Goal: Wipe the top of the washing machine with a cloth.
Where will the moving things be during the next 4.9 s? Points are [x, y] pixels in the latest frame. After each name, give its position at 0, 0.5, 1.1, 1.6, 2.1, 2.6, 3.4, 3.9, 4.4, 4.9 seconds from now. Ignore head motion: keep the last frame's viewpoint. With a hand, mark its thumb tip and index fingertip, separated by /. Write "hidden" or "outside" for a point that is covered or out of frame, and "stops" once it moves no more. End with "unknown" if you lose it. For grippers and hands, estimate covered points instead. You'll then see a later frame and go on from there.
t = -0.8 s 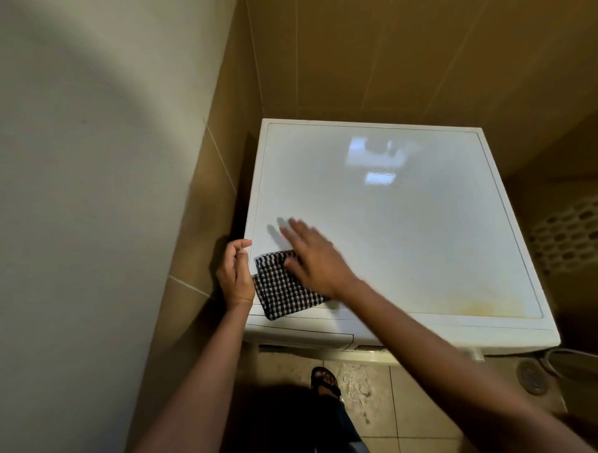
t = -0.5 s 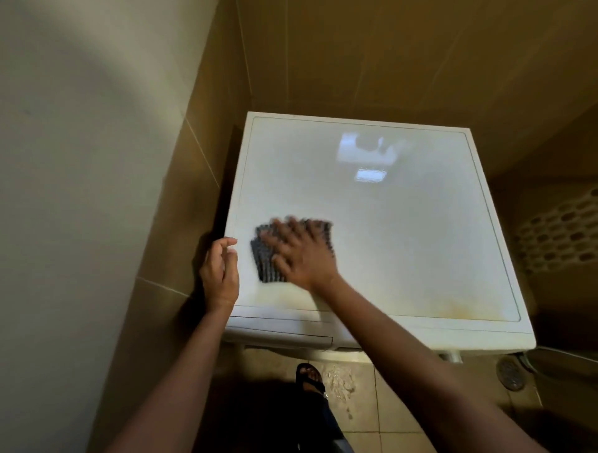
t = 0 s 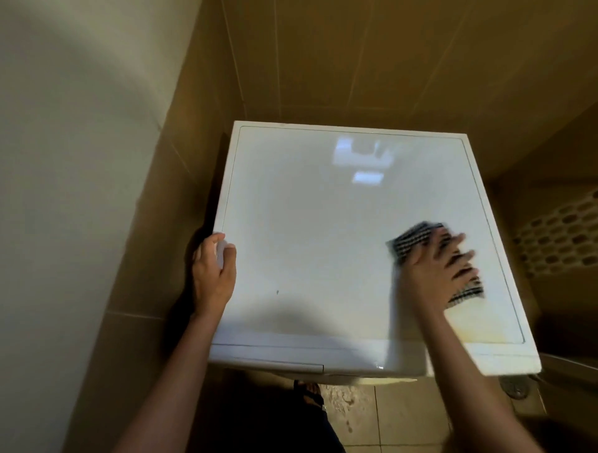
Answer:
black and white checkered cloth: [435, 263] [311, 163] [439, 243] [260, 328] [481, 344] [342, 357] [302, 336] [346, 323] [347, 321] [354, 316]
left hand: [229, 244]/[225, 236] [223, 229]/[222, 221] [223, 231]/[226, 222] [201, 283]/[212, 275] [242, 310]/[250, 307] [252, 306]/[261, 308] [243, 277]/[248, 277] [291, 315]/[288, 302] [324, 299]/[322, 297] [308, 285]/[312, 290]
right hand: [418, 249]/[439, 235] [295, 162]/[295, 143] [419, 226]/[440, 216] [237, 351]/[227, 315] [457, 344]/[455, 309] [291, 348]/[352, 329] [318, 308]/[298, 310] [331, 321]/[349, 298] [358, 326]/[348, 318] [325, 346]/[328, 337]

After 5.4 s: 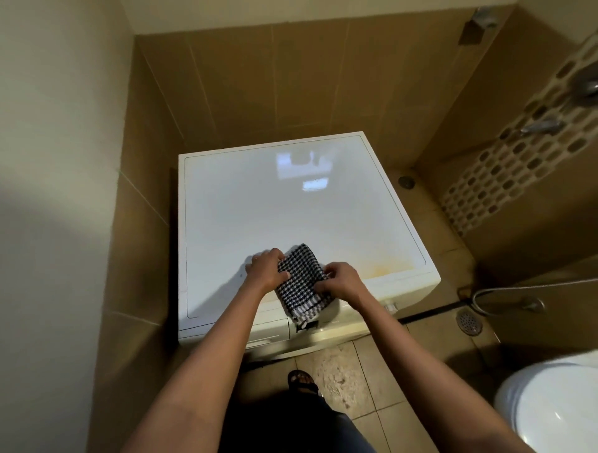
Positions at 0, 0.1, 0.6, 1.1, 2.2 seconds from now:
black and white checkered cloth: [303, 284] [310, 277] [423, 293] outside hidden
left hand: [289, 271]/[281, 256] [297, 273]/[292, 265] [402, 292]/[406, 274] outside outside
right hand: [316, 289]/[319, 280] [326, 284]/[324, 275] [466, 281]/[416, 273] outside unknown

